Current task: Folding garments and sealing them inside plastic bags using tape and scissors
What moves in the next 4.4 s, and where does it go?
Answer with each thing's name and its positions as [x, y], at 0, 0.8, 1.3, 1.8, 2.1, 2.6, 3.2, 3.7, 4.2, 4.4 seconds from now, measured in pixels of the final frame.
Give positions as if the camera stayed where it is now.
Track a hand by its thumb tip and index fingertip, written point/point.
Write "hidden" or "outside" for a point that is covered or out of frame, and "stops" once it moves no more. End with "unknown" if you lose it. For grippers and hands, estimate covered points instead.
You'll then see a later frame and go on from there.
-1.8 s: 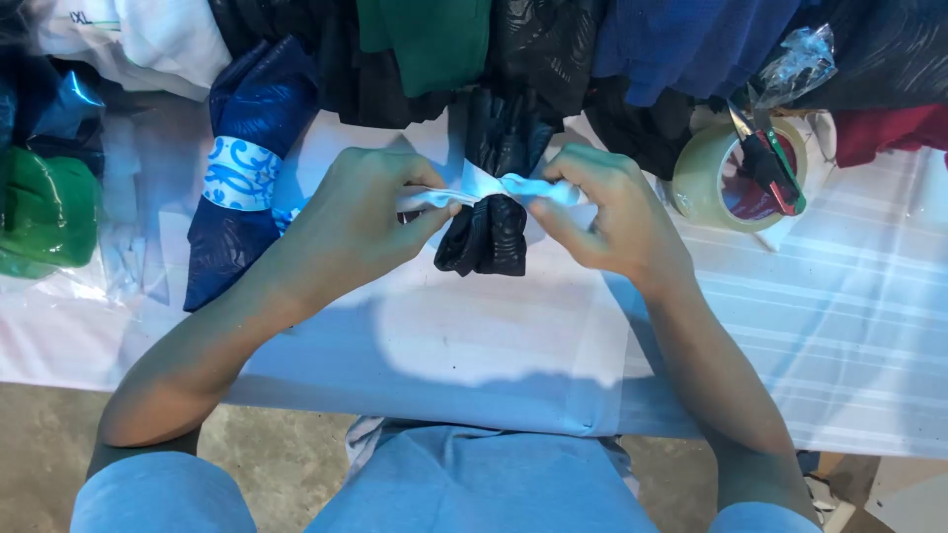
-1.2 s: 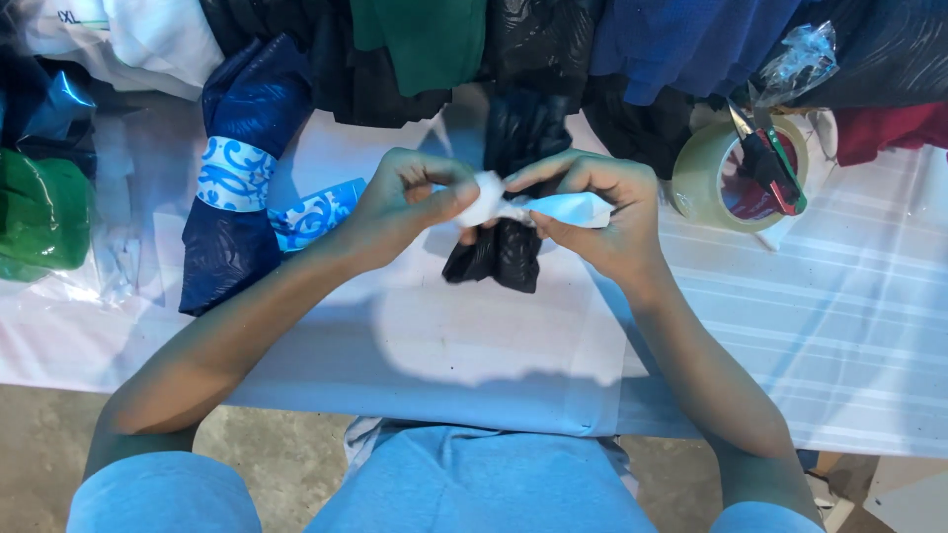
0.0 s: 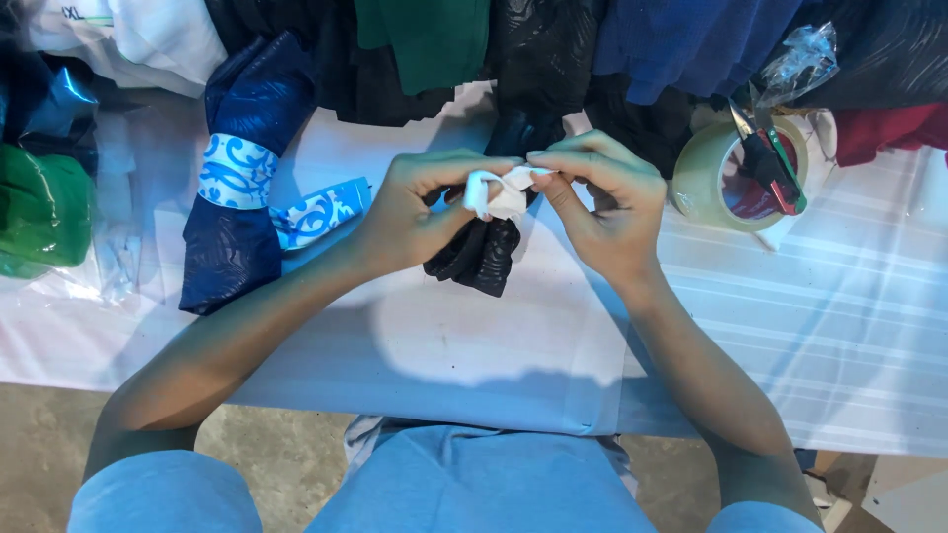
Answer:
black garment roll tied with white strip: [496, 212] [512, 208] [515, 216] [517, 217] [516, 215] [525, 199] [513, 198] [509, 193] stops
navy garment roll with blue patterned band: [237, 173] [237, 173] [237, 173] [237, 173] [237, 173] [237, 173] [237, 173] [237, 173] [294, 173] [335, 207]
left hand: [500, 179]/[520, 157] [512, 213]/[530, 220] [493, 209]/[523, 213] [503, 251]/[505, 266] [495, 261]/[491, 272] [506, 290]/[530, 241] [465, 151]/[471, 120] [370, 131]/[242, 87] [330, 187]/[272, 141] [359, 226]/[339, 56]
right hand: [535, 164]/[524, 157] [525, 196]/[519, 181] [516, 198]/[513, 200] [550, 162]/[532, 166] [547, 151]/[534, 153] [575, 149]/[541, 136] [530, 196]/[507, 152] [502, 195]/[515, 156] [497, 192]/[520, 155] [504, 188]/[532, 138]

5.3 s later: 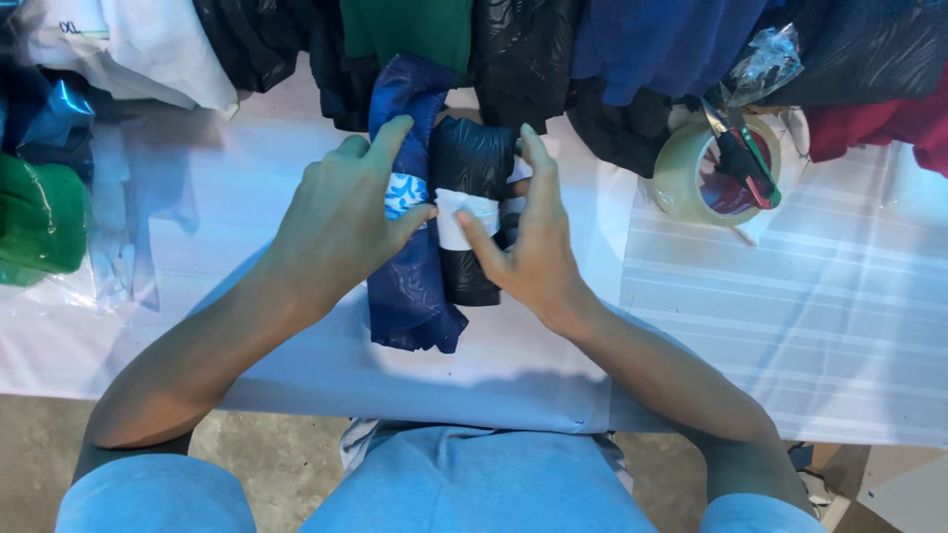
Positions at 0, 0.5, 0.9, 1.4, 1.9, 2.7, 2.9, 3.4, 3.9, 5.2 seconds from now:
black garment roll tied with white strip: [471, 212] [423, 200] [424, 138] [450, 195] stops
navy garment roll with blue patterned band: [406, 198] [371, 190] stops
left hand: [433, 214]/[406, 119] [387, 150]/[381, 75] [528, 258]/[527, 148] [654, 264]/[675, 205] [637, 341]/[692, 324] [652, 328]/[707, 307] [658, 330]/[712, 310] [658, 330]/[711, 310] [659, 331]/[713, 312] [618, 29]/[586, 10]
right hand: [460, 213]/[522, 133] [422, 187]/[483, 98] [452, 215]/[466, 142] [573, 216]/[578, 191] outside [915, 145]/outside [917, 140]/outside outside outside [559, 220]/[550, 186]

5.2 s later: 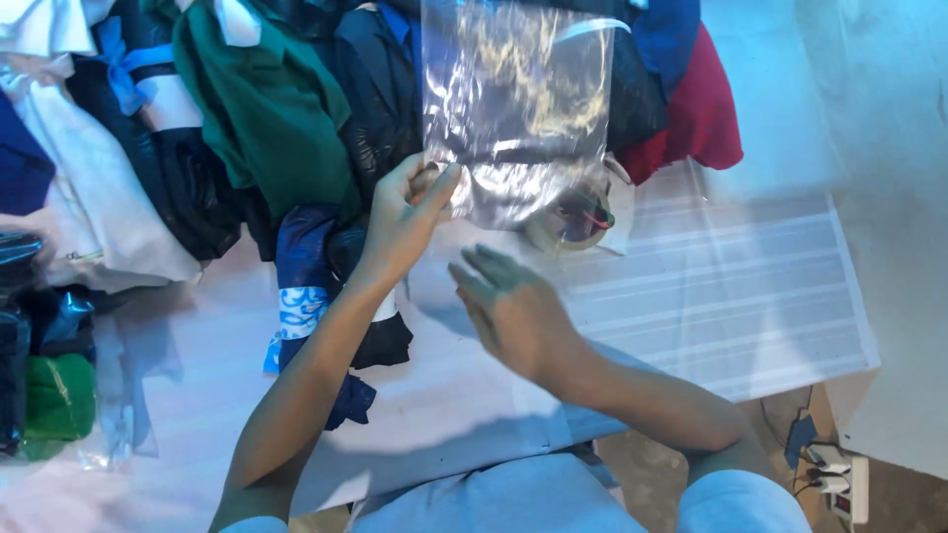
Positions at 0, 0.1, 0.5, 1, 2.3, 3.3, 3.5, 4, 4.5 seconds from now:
clear plastic bag: [515, 118] [493, 171] [473, 203] [457, 217] [423, 265] [419, 203] [400, 212] [416, 259] [409, 275]
left hand: [458, 169]/[446, 157] [445, 168]/[439, 150] [389, 161]/[392, 153] [376, 160]/[372, 148] [396, 271]/[427, 226] [254, 218]/[225, 150] [238, 183]/[232, 144] [253, 180]/[275, 175] [264, 174]/[278, 154]
right hand: [460, 296]/[449, 273] [441, 320]/[428, 298] [428, 347]/[420, 298] [501, 132]/[519, 110] [524, 163]/[519, 158] [568, 170]/[564, 189] [559, 179]/[476, 215] [412, 268]/[380, 243] [404, 249]/[336, 224]

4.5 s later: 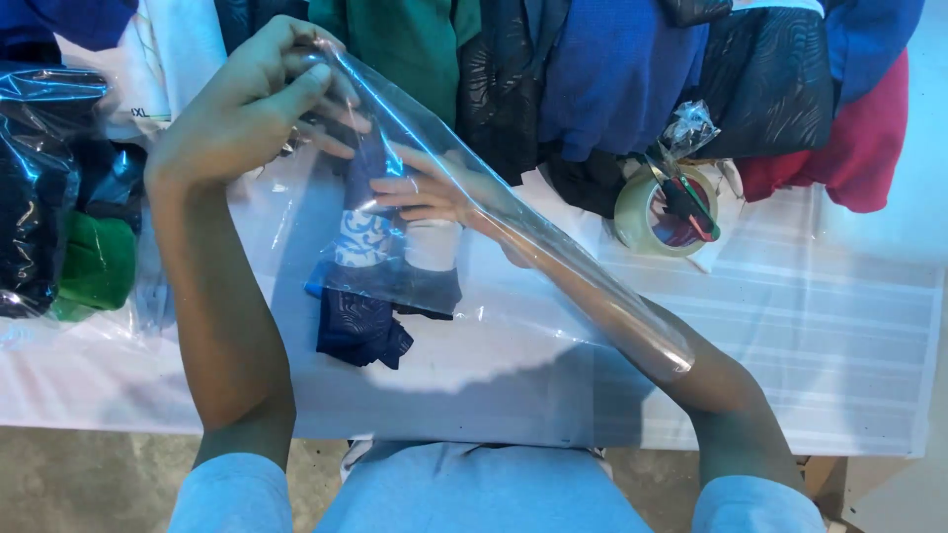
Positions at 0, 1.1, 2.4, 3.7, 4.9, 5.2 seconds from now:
black garment roll tied with white strip: [431, 244] hidden [528, 245] [540, 242] [519, 252] [520, 253]
clear plastic bag: [467, 230] [364, 181] [344, 232] [329, 243] [389, 243] [392, 244]
left hand: [324, 75]/[343, 54] [558, 266]/[597, 173] [470, 181]/[468, 181] [514, 242]/[506, 238] [503, 278]/[505, 286] [506, 284]/[504, 293]
right hand: [478, 202]/[394, 153] [481, 201]/[480, 148] [521, 205]/[548, 177] [511, 212]/[524, 179] [506, 256]/[478, 223] [504, 271]/[499, 222]

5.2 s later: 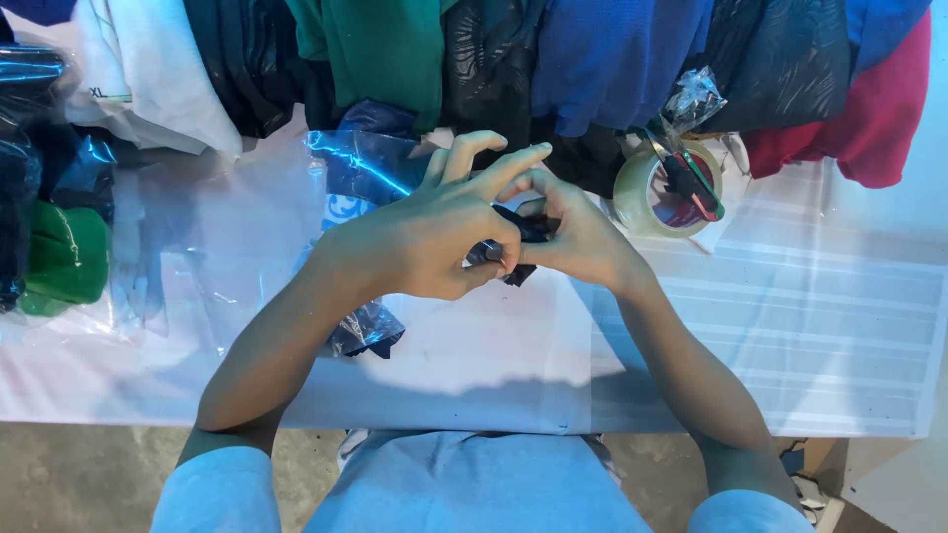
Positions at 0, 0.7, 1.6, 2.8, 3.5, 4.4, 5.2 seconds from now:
black garment roll tied with white strip: [514, 237] [526, 238] [511, 236] [515, 254] [473, 242] [474, 221] [442, 217]
clear plastic bag: [378, 230] [359, 232] [359, 253] [379, 235] [424, 238] [447, 208] [485, 245]
left hand: [499, 269]/[497, 280] [504, 270]/[503, 272] [459, 164]/[457, 156] [548, 260]/[561, 164] [605, 303]/[622, 227] [510, 363]/[589, 287] [602, 408]/[652, 399]
right hand: [498, 256]/[491, 204] [526, 202]/[547, 222] [532, 254]/[520, 217] [514, 278]/[523, 240] [493, 288]/[496, 249] [487, 255]/[488, 214] [461, 245]/[463, 212]

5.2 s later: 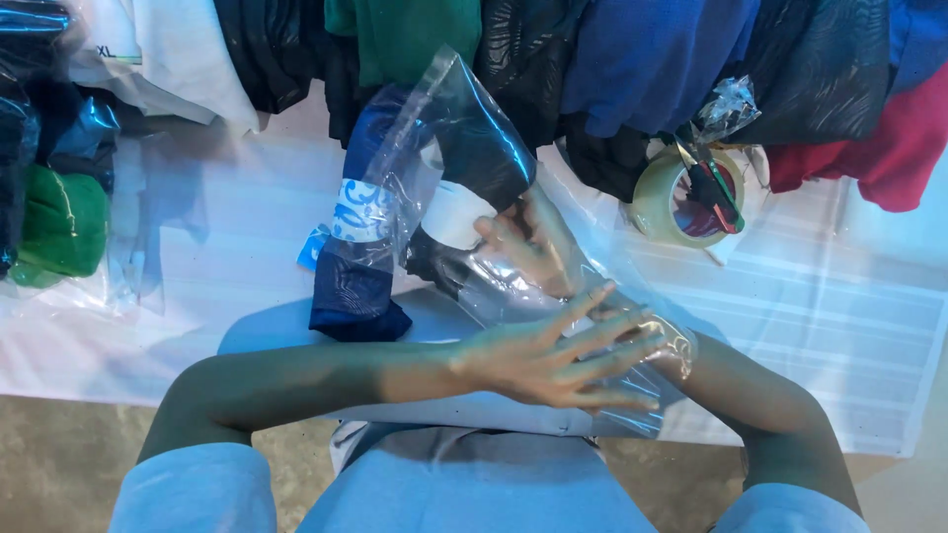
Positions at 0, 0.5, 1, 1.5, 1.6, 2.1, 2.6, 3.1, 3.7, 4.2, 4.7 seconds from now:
black garment roll tied with white strip: [459, 212] [429, 219] [444, 225] [438, 235] [443, 232] [475, 218] [460, 213] [346, 146] [240, 97] [251, 90] [303, 96]
clear plastic bag: [504, 244] [522, 262] [531, 264] [532, 259] [533, 261] [555, 243] [553, 245] [521, 185] [424, 126] [456, 125] [522, 99]
left hand: [611, 417]/[667, 412] [650, 423]/[699, 394] [485, 147]/[474, 89] [497, 192]/[485, 131] [496, 191]/[489, 123] [498, 236]/[479, 100] [497, 231]/[494, 177] [372, 151]/[356, 72] [262, 75]/[231, 17] [249, 64]/[232, 5] [296, 84]/[306, 11]
right hand: [477, 242]/[482, 208] [480, 220]/[486, 213] [479, 205]/[483, 208] [484, 214]/[485, 201] [500, 215]/[489, 184] [503, 229]/[526, 170] [506, 223]/[509, 208] [543, 258]/[501, 263] [532, 273]/[512, 248] [642, 197]/[622, 202] [397, 207]/[412, 190]

